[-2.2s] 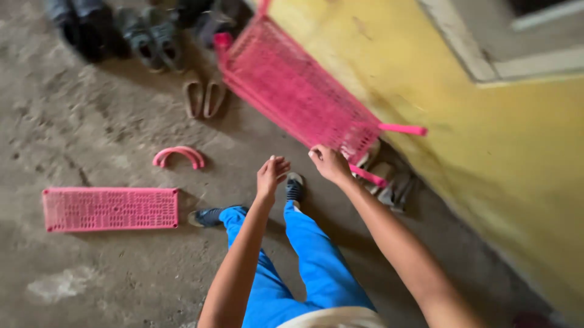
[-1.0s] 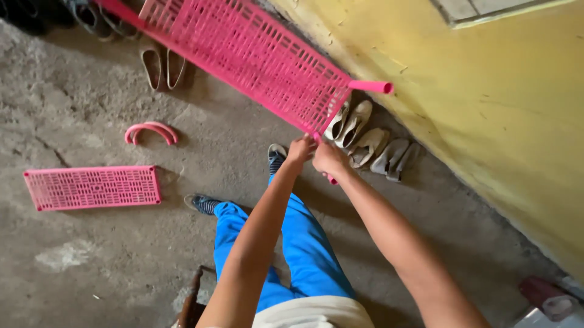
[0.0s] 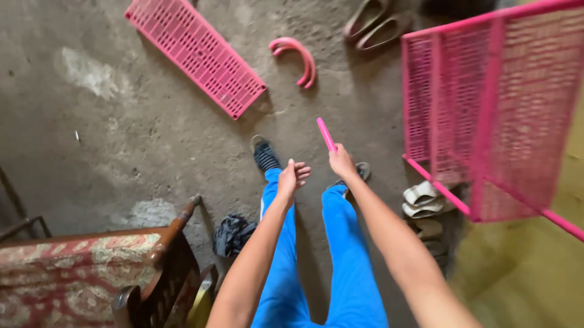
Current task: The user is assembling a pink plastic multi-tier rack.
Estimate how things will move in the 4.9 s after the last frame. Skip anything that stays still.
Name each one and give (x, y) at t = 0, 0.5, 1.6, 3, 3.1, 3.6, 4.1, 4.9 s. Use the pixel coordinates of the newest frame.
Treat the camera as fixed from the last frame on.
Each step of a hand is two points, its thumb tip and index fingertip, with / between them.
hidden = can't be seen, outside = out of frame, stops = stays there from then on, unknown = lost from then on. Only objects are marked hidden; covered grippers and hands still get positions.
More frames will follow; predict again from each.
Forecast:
pink straight plastic tube: (329, 142) (301, 90) (267, 97) stops
pink straight plastic tube: (564, 224) (564, 224) (564, 224) (486, 234) (484, 229) (508, 213) (434, 155) (285, 87)
pink perforated shelf panel: (534, 114) (534, 114) (534, 114) (463, 92) (460, 86) (440, 79) (462, 132) (462, 132)
left hand: (291, 161)/(305, 164) (283, 137)/(294, 141) (313, 172)/(325, 176) (445, 220)/(440, 223) (444, 216)/(442, 216) (447, 209)/(443, 211) (388, 169)/(397, 172) (264, 128)/(274, 129)
right hand: (332, 150)/(335, 144) (308, 108)/(310, 90) (360, 195)/(370, 187) (500, 242)/(497, 249) (497, 236)/(498, 246) (530, 242)/(530, 241) (437, 187)/(454, 166) (287, 97)/(292, 91)

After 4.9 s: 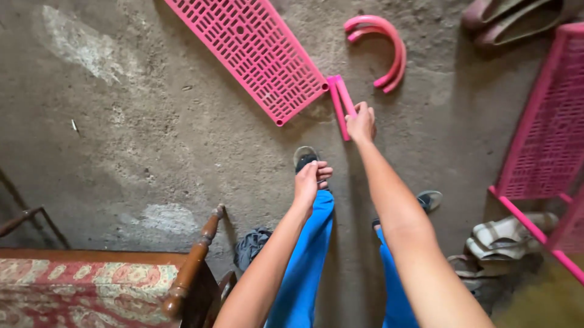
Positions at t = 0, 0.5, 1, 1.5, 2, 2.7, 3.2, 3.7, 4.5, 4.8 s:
pink straight plastic tube: (348, 102) (337, 104) (342, 130) stops
pink straight plastic tube: hidden hidden hidden hidden hidden (577, 270) (358, 131) (352, 111) (324, 133) (324, 133)
pink perforated shelf panel: (570, 232) (570, 232) (570, 232) (570, 232) (567, 226) outside stops
left hand: (314, 163)/(326, 165) (310, 152)/(321, 154) (431, 170)/(440, 173) outside (574, 151)/outside (422, 181)/(434, 184) (344, 153)/(353, 152) (346, 150)/(353, 150) (478, 180)/(485, 186) (578, 198)/(577, 205)
right hand: (347, 117)/(356, 110) (341, 121)/(345, 113) (550, 166)/(526, 158) outside outside (465, 185)/(476, 173) (354, 132)/(360, 129) (348, 119)/(355, 112) (556, 177)/(539, 174) outside

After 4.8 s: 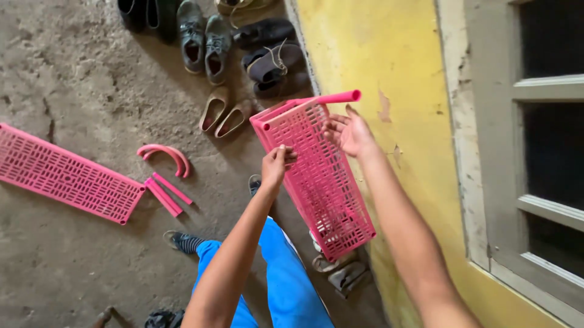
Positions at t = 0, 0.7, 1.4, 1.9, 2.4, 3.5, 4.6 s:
pink straight plastic tube: (338, 97) (254, 131) (177, 161) (186, 172) (185, 170) (199, 200) (199, 200)
pink perforated shelf panel: (321, 178) (321, 180) (325, 177) (325, 177) (325, 177) (325, 177) (307, 180)
left hand: (282, 145)/(292, 150) (292, 142)/(296, 145) (198, 201)/(210, 197) (199, 200)/(207, 197) (200, 199)/(208, 196) (299, 260)/(302, 265) (316, 250)/(323, 253)
right hand: (347, 104)/(331, 112) (340, 106)/(347, 107) (195, 169)/(201, 161) (198, 179)/(203, 174) (201, 182)/(204, 178) (304, 271)/(300, 270) (355, 262)/(342, 250)

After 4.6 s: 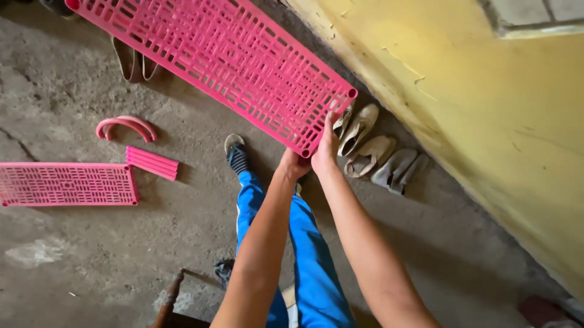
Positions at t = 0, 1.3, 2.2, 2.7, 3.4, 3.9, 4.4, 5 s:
pink perforated shelf panel: (219, 55) (235, 48) (236, 63) (266, 90) (290, 105) (290, 102) stops
left hand: (298, 129)/(312, 127) (301, 113)/(302, 106) (227, 109)/(243, 107) (187, 110)/(202, 101) (168, 98)/(184, 94) (194, 87)/(196, 88) (200, 89)/(199, 90) (195, 94)/(199, 96)
right hand: (331, 115)/(316, 110) (329, 94)/(318, 99) (281, 50)/(296, 36) (140, 96)/(129, 73) (158, 119)/(168, 107) (168, 122)/(172, 111) (172, 125)/(173, 115) (165, 131)/(159, 118)

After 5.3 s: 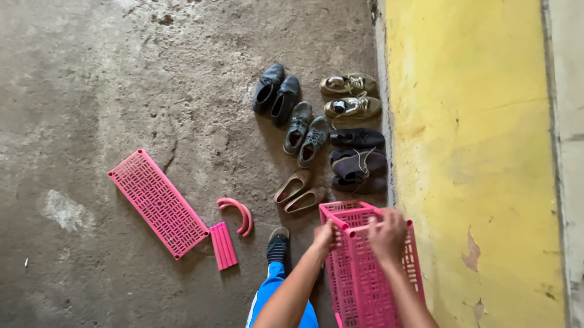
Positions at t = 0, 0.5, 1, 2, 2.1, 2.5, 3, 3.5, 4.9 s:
pink perforated shelf panel: (383, 287) (372, 310) (365, 315) (354, 321) (353, 320) (357, 325) (354, 319) outside (360, 326)
pink plastic rack frame: (347, 260) (362, 270) (362, 270) (346, 271) (344, 272) (349, 271) (347, 270) (353, 272) (338, 266)
left hand: (330, 219)/(337, 229) (371, 207)/(364, 210) (376, 218)/(366, 226) (371, 227)/(368, 230) (370, 228)/(367, 231) (375, 226)/(373, 231) (378, 229)/(376, 234) (374, 222)/(372, 232) (380, 243)/(375, 241)
right hand: (373, 218)/(383, 210) (406, 227)/(408, 234) (393, 215)/(396, 231) (377, 223)/(380, 235) (375, 224)/(377, 236) (380, 227)/(376, 238) (377, 225)/(375, 237) (384, 228)/(383, 239) (382, 228)/(381, 239)

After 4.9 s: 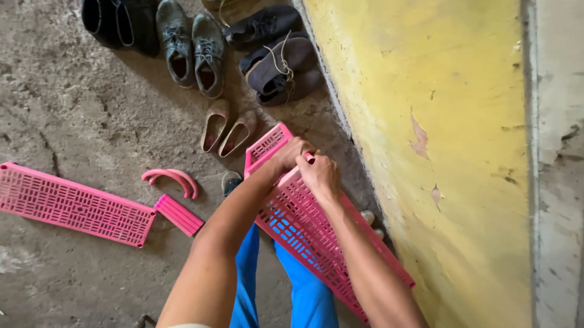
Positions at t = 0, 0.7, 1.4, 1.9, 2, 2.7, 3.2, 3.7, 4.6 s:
pink perforated shelf panel: (327, 241) (321, 219) (258, 272) (173, 272) (164, 274) (77, 323) outside (12, 289) (88, 190)
pink plastic rack frame: (297, 187) (306, 190) (329, 180) stops
left hand: (315, 159)/(311, 159) (312, 148)/(309, 137) (234, 145)/(248, 144) (194, 206)/(213, 196) (189, 217)/(207, 206) (160, 250)/(175, 240) (128, 280)/(140, 272) (93, 272)/(114, 266) (133, 196)/(135, 197)
right hand: (297, 159)/(306, 166) (314, 142)/(321, 158) (294, 86)/(316, 118) (152, 101)/(197, 114) (122, 122)/(168, 119) (25, 189)/(83, 185) outside/(46, 197) (90, 241)/(96, 224) (154, 170)/(149, 157)

